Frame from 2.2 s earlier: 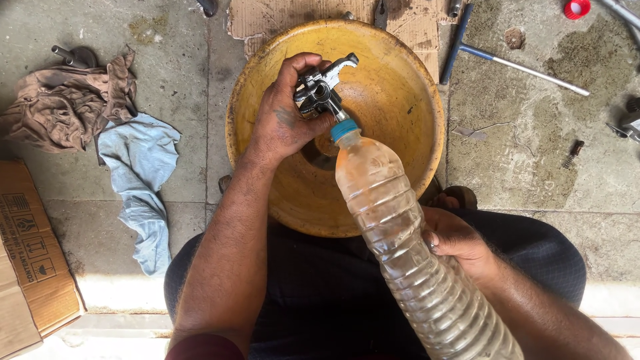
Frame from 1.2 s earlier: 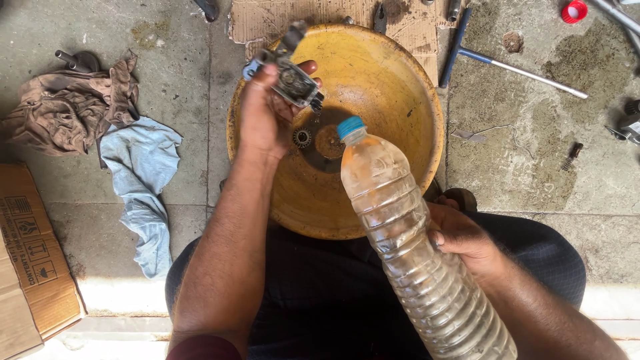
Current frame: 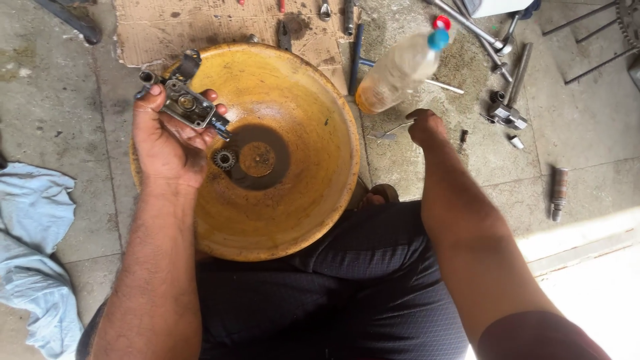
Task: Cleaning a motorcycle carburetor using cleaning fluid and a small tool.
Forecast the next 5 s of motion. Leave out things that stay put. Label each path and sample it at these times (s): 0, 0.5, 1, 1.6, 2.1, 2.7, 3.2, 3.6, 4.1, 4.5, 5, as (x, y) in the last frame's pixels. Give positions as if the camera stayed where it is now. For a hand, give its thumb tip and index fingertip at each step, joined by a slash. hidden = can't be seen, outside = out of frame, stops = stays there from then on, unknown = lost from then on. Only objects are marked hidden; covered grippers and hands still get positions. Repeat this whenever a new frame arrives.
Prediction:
black metal carburetor body: (186, 102) (175, 98) (175, 97) (238, 102) (252, 111) (204, 108) stops
thin bent metal wire: (403, 124) (391, 124) (369, 131) (133, 209) (245, 150) (270, 134) (290, 122) (283, 131) (291, 128) (282, 127) (281, 132)
left hand: (152, 86)/(178, 77) (125, 83)/(189, 83) (127, 90)/(191, 83) (207, 88)/(248, 99) (278, 118)/(247, 102) (181, 92)/(223, 103) (174, 103)/(223, 112) (171, 103)/(222, 113) (168, 103)/(221, 113) (165, 102)/(216, 109) (165, 104)/(223, 114)
right hand: (411, 126)/(406, 116) (407, 122)/(414, 121) (409, 137)/(411, 136) (308, 156)/(312, 149) (290, 153)/(293, 143) (376, 117)/(372, 100) (308, 159)/(306, 147) (282, 164)/(282, 153) (284, 148)/(276, 148) (276, 156)/(270, 142) (273, 153)/(265, 149)

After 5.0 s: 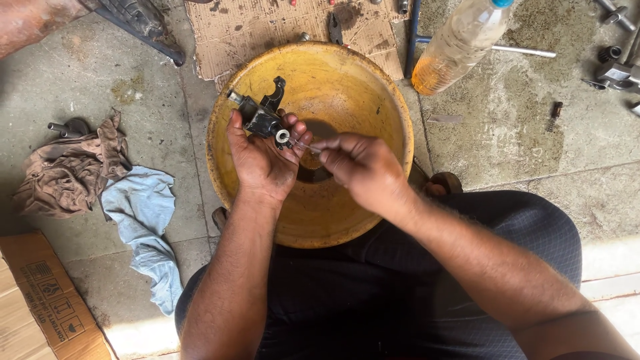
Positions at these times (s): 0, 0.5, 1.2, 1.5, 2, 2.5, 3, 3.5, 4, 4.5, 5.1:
black metal carburetor body: (262, 115) (252, 114) (252, 106) (262, 104) (291, 129) (291, 131) (315, 150) (303, 139) (308, 134) (309, 133) (299, 153)
thin bent metal wire: (316, 149) (302, 147) (336, 133) (350, 123) (349, 142) (341, 140) (356, 136) (348, 133) (333, 139) (330, 123) (321, 143)
left hand: (230, 113)/(280, 116) (220, 117)/(273, 112) (233, 109)/(260, 104) (281, 133)/(259, 86) (307, 142)/(280, 109) (305, 140)/(281, 114) (316, 167)/(313, 130) (312, 157)/(296, 117) (305, 157)/(306, 112) (307, 165)/(305, 109) (290, 183)/(304, 121)
right hand: (325, 157)/(318, 152) (317, 165)/(309, 141) (352, 143)/(349, 137) (370, 129)/(375, 122) (361, 150)/(368, 141) (353, 150)/(354, 141) (370, 134)/(368, 125) (363, 135)/(351, 134) (343, 143)/(342, 137) (346, 138)/(339, 128) (338, 154)/(330, 140)

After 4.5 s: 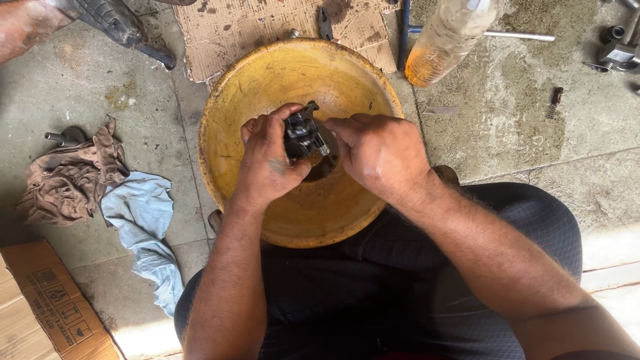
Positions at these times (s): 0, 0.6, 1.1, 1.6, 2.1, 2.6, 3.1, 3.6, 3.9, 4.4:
black metal carburetor body: (304, 132) (292, 154) (298, 171) (304, 155) (296, 138) (291, 152) (295, 156) (297, 159) (299, 155) (300, 142)
thin bent metal wire: (322, 122) (312, 143) (322, 161) (326, 145) (317, 123) (318, 141) (320, 152) (319, 153) (317, 149) (314, 138)
left hand: (303, 164)/(298, 109) (284, 184)/(295, 121) (286, 201)/(313, 145) (303, 181)/(311, 131) (300, 164)/(294, 109) (292, 185)/(299, 124) (288, 189)/(302, 130) (293, 185)/(309, 140) (296, 188)/(305, 131) (316, 174)/(299, 118)
right hand: (338, 137)/(331, 127) (330, 153)/(321, 140) (342, 167)/(331, 159) (346, 153)/(336, 150) (336, 136)/(329, 125) (332, 148)/(325, 139) (335, 160)/(329, 151) (335, 162)/(328, 154) (332, 158)/(325, 149) (328, 147)/(322, 139)

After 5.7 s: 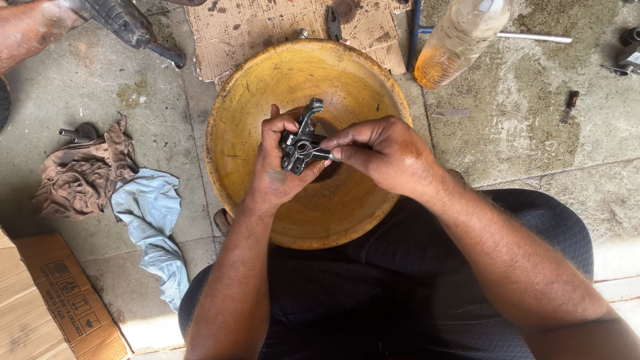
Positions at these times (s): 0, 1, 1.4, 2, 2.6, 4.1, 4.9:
black metal carburetor body: (303, 143) (305, 135) (316, 151) (313, 160) (305, 135) (291, 125) (290, 117)
clear plastic bottle with blue cap: (462, 38) (462, 38) (462, 38) (462, 38) (462, 38) (501, 24) (378, 253)
thin bent metal wire: (320, 151) (322, 136) (333, 147) (325, 140) (318, 127) (487, 120) (487, 120)
left hand: (329, 159)/(296, 129) (309, 157)/(295, 116) (319, 170)/(313, 128) (327, 189)/(317, 137) (329, 158)/(297, 117) (308, 140)/(274, 107) (293, 141)/(291, 104)
right hand: (334, 156)/(326, 149) (347, 149)/(331, 132) (346, 147)/(341, 145) (338, 149)/(330, 144) (341, 142)/(325, 125) (483, 46)/(529, 3) (407, 197)/(394, 205)

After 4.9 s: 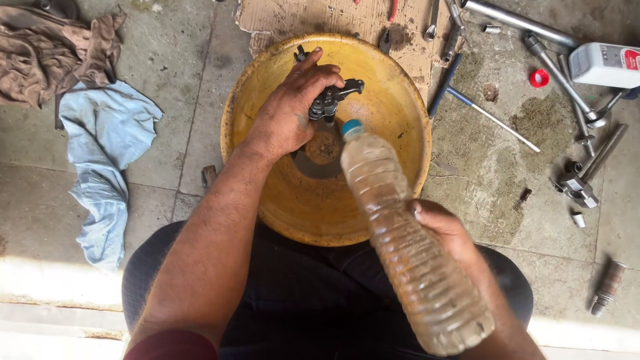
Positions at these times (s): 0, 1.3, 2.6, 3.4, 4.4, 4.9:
black metal carburetor body: (326, 97) (328, 89) (326, 85) (324, 84) (316, 75) (299, 69)
clear plastic bottle with blue cap: (410, 240) (425, 252) hidden hidden (407, 256) (400, 265)
left hand: (312, 121)/(340, 85) (329, 113)/(337, 75) (338, 120)/(335, 66) (334, 114)/(331, 61) (309, 60)/(322, 65) (270, 41)/(304, 54)

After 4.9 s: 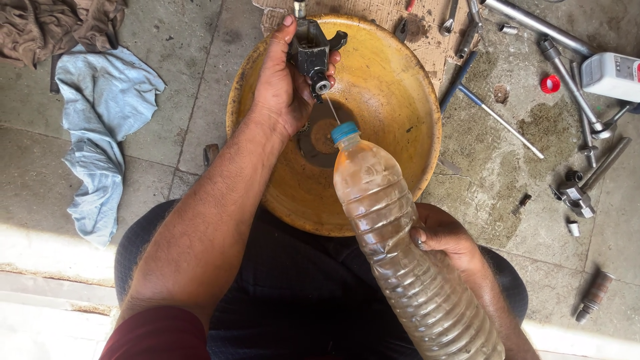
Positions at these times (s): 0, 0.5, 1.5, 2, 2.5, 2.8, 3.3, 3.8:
black metal carburetor body: (312, 52) (318, 52) (325, 54) (327, 56) (326, 50) (353, 66) (354, 63) (326, 76)
clear plastic bottle with blue cap: (410, 257) (415, 260) (413, 251) (410, 251) (432, 239) (550, 138) (522, 134) (519, 134)
left hand: (286, 19)/(318, 37) (297, 24)/(322, 33) (320, 76)/(326, 17) (322, 80)/(330, 15) (337, 79)/(325, 16) (354, 110)/(363, 57) (351, 92)/(354, 42) (340, 88)/(322, 43)
right hand: (419, 231)/(384, 223) (423, 241)/(386, 231) (414, 276)/(381, 263) (407, 294)/(376, 277) (450, 225)/(419, 200) (527, 166)/(550, 142) (501, 139)/(550, 133) (480, 180)/(481, 171)

